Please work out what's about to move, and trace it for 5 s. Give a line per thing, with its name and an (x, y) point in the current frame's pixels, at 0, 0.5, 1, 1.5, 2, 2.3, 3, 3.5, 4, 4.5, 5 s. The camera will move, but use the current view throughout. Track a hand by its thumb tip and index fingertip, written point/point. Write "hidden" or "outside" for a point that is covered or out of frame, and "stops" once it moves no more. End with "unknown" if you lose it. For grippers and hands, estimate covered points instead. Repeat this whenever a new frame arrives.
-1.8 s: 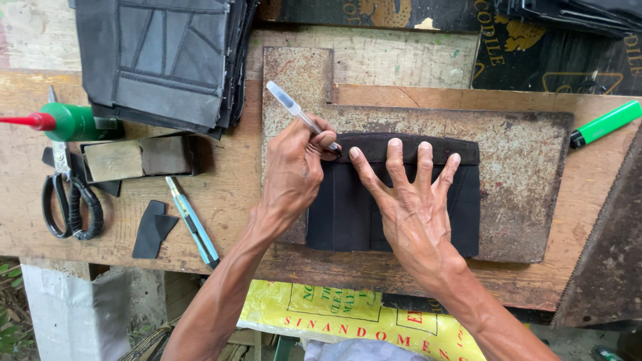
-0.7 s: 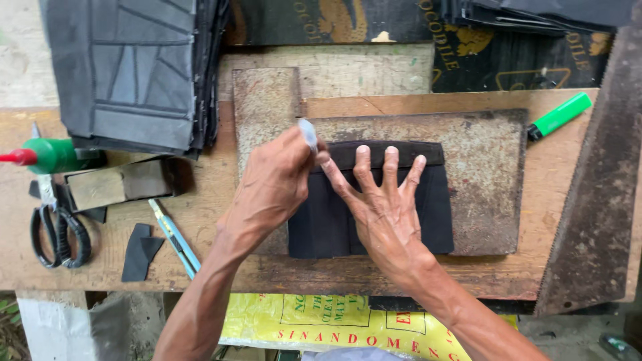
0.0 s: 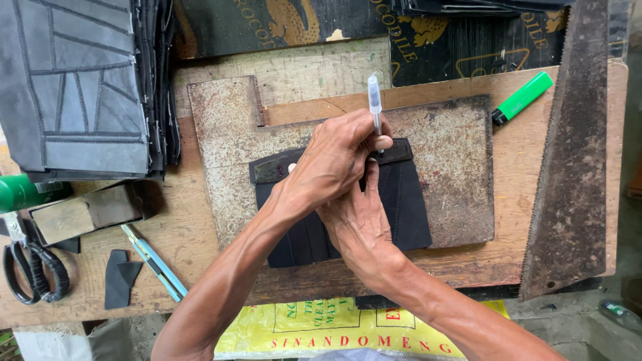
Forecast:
clear ballpoint pen: (376, 113) (398, 132) (394, 115) (263, 106) (220, 161) (245, 178) (209, 179) (215, 176) (211, 166) (240, 174) (279, 169)
dark curved template strip: (330, 160) (330, 163) (330, 160) (336, 159) (325, 161) (318, 167) (400, 132) (415, 124) stops
left hand: (385, 142)/(382, 134) (386, 152)/(386, 143) (389, 143)/(391, 136) (293, 132)/(302, 130) (251, 167)/(253, 167) (258, 176)/(256, 172) (241, 175)/(249, 175) (248, 173)/(251, 175) (246, 166)/(252, 168) (260, 173)/(260, 173) (276, 177)/(276, 174)
right hand: (334, 210)/(319, 173) (330, 206)/(321, 172) (323, 203)/(319, 162) (342, 206)/(297, 173) (336, 198)/(284, 170) (335, 199)/(283, 169) (411, 146)/(417, 132) (417, 146)/(427, 135) (415, 146)/(425, 135) (417, 146)/(428, 135) (422, 148)/(431, 135)

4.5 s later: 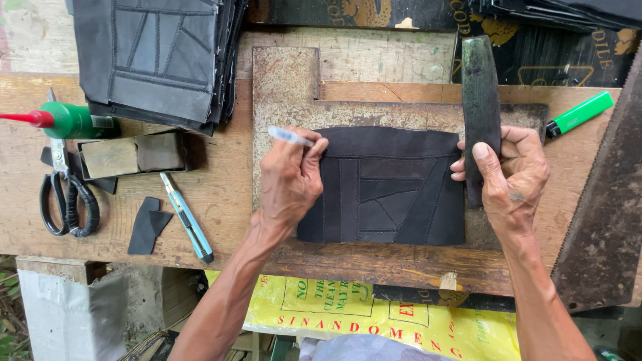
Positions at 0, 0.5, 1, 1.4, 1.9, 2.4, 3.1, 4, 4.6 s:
clear ballpoint pen: (297, 139) (337, 140) (409, 116) (421, 121) (417, 110) (433, 115) (224, 138) (316, 155) outside
dark curved template strip: (481, 120) (483, 120) (484, 119) (485, 118) (485, 120) (487, 119) (491, 150) (495, 173) (534, 168)
black patchwork leather panel: (382, 187) (382, 187) (382, 187) (382, 187) (382, 187) (382, 187) (382, 187) (364, 218) outside
left hand: (318, 142)/(317, 142) (332, 149)/(334, 145) (426, 133)/(431, 131) (436, 140)/(436, 132) (419, 134)/(433, 128) (436, 137)/(437, 129) (248, 158)/(254, 145) (314, 174)/(310, 164) outside
right hand: (479, 142)/(490, 133) (484, 144)/(493, 134) (484, 144)/(496, 134) (484, 144)/(496, 134) (484, 146)/(495, 135) (485, 145)/(496, 135) (489, 177)/(501, 163) (498, 191)/(504, 175) (527, 189)/(530, 172)

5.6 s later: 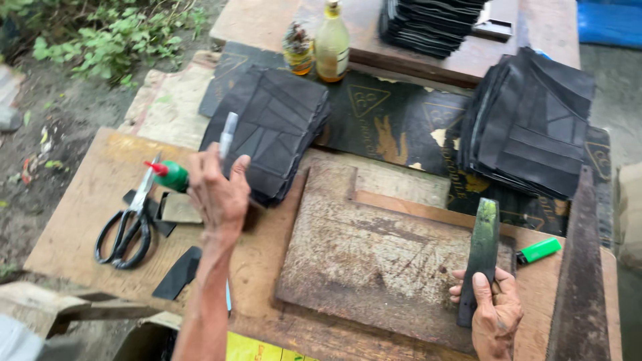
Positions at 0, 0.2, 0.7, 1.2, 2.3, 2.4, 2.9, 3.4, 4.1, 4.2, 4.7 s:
clear ballpoint pen: (226, 140) (209, 156) (212, 153) (268, 200) (370, 225) (370, 224) (369, 219) (367, 219) (366, 224) (369, 218) (369, 212)
dark curved template strip: (480, 261) (454, 263) (437, 265) (497, 216) (397, 245) (397, 247) (397, 247) (394, 247) (398, 237) (400, 235) (403, 236)
black patchwork leather panel: (263, 127) (263, 127) (255, 137) (387, 277) (399, 267) stops
left hand: (247, 158)/(218, 145) (235, 168)/(200, 164) (202, 161)/(187, 142) (312, 208)/(311, 197) (368, 242)/(363, 222) (368, 241)/(358, 222) (367, 242)/(356, 223) (366, 242)/(354, 224) (361, 230)/(359, 226) (356, 226)/(362, 222) (366, 227)/(365, 221)
right hand: (478, 275)/(479, 266) (454, 278)/(455, 271) (435, 277)/(440, 270) (469, 285)/(472, 266) (413, 250)/(415, 238) (442, 256)/(448, 243) (510, 285)/(519, 275) (531, 296)/(537, 287) (480, 261)/(475, 253) (471, 254)/(467, 244) (469, 255)/(462, 245)

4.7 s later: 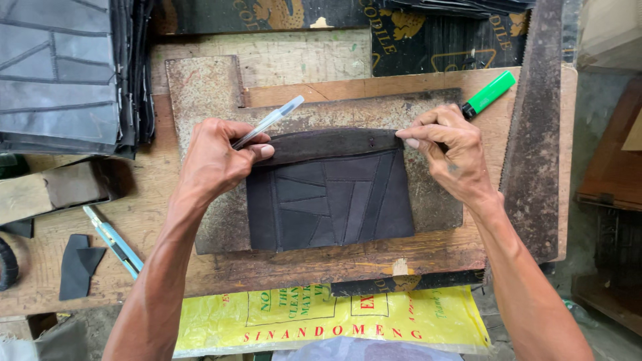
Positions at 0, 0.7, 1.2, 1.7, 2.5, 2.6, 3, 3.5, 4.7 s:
clear ballpoint pen: (267, 123) (265, 124) (266, 125) (269, 123) (276, 115) (278, 116) (284, 121) stops
left hand: (268, 149)/(267, 138) (268, 152)/(265, 139) (268, 152)/(266, 140) (270, 152)/(269, 139) (260, 152)/(260, 138) (260, 152)/(259, 140) (253, 143)/(250, 148) (254, 148)/(259, 143) (254, 155)/(255, 146)
right hand: (412, 142)/(401, 134) (409, 143)/(400, 136) (408, 143)/(400, 136) (401, 145)/(405, 138) (401, 142)/(410, 142) (400, 142)/(411, 143) (401, 142)/(411, 142) (400, 143)/(411, 143) (401, 144)/(404, 138)

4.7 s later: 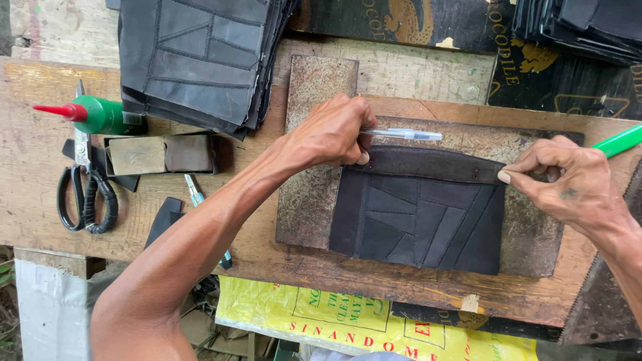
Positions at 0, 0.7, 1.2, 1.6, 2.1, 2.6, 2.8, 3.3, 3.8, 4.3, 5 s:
clear ballpoint pen: (397, 133) (396, 134) (390, 134) (391, 135) (390, 134) (392, 134) (397, 135) (397, 137) (390, 136) (374, 131) (366, 292)
left hand: (357, 157)/(360, 148) (359, 151)/(365, 146) (358, 154)/(364, 148) (361, 155)/(365, 149) (361, 155)/(364, 147) (357, 150)/(364, 148) (356, 155)/(359, 151) (352, 149)/(357, 151) (354, 149)/(358, 141) (359, 145)/(337, 132) (345, 288)/(346, 272)
right hand: (507, 178)/(512, 173) (509, 181)/(515, 179) (508, 181)/(514, 179) (505, 183)/(514, 181) (504, 181)/(505, 173) (508, 184)/(508, 173) (512, 189)/(498, 172) (486, 202)/(473, 175) (434, 212)/(408, 165) (430, 204)/(385, 164) (424, 205)/(383, 165)

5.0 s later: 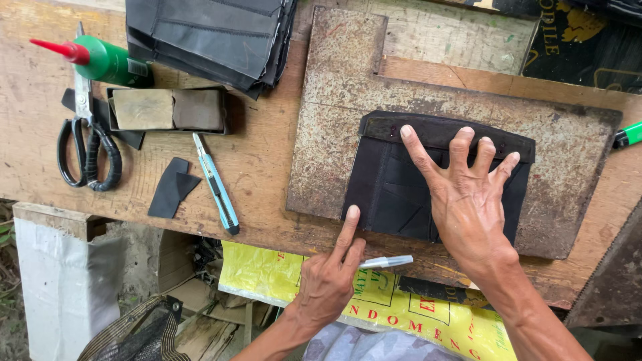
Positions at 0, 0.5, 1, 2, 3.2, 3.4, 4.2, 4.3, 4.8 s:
clear ballpoint pen: (376, 264) (374, 275) (359, 99) (400, 91) (389, 93) (391, 93) (393, 95) (393, 94) (404, 95)
left hand: (354, 258)/(356, 242) (347, 267)/(360, 244) (356, 124)/(352, 122) (364, 110)/(381, 102) (357, 112)/(378, 110) (357, 113)/(375, 111) (357, 112)/(378, 108) (357, 112)/(378, 108) (369, 116)/(378, 109)
right hand: (445, 176)/(405, 130) (446, 176)/(405, 133) (445, 175)/(402, 132) (518, 155)/(519, 145) (538, 155)/(555, 112) (537, 154)/(550, 120) (533, 158)/(500, 144) (520, 170)/(496, 145) (452, 184)/(434, 132)

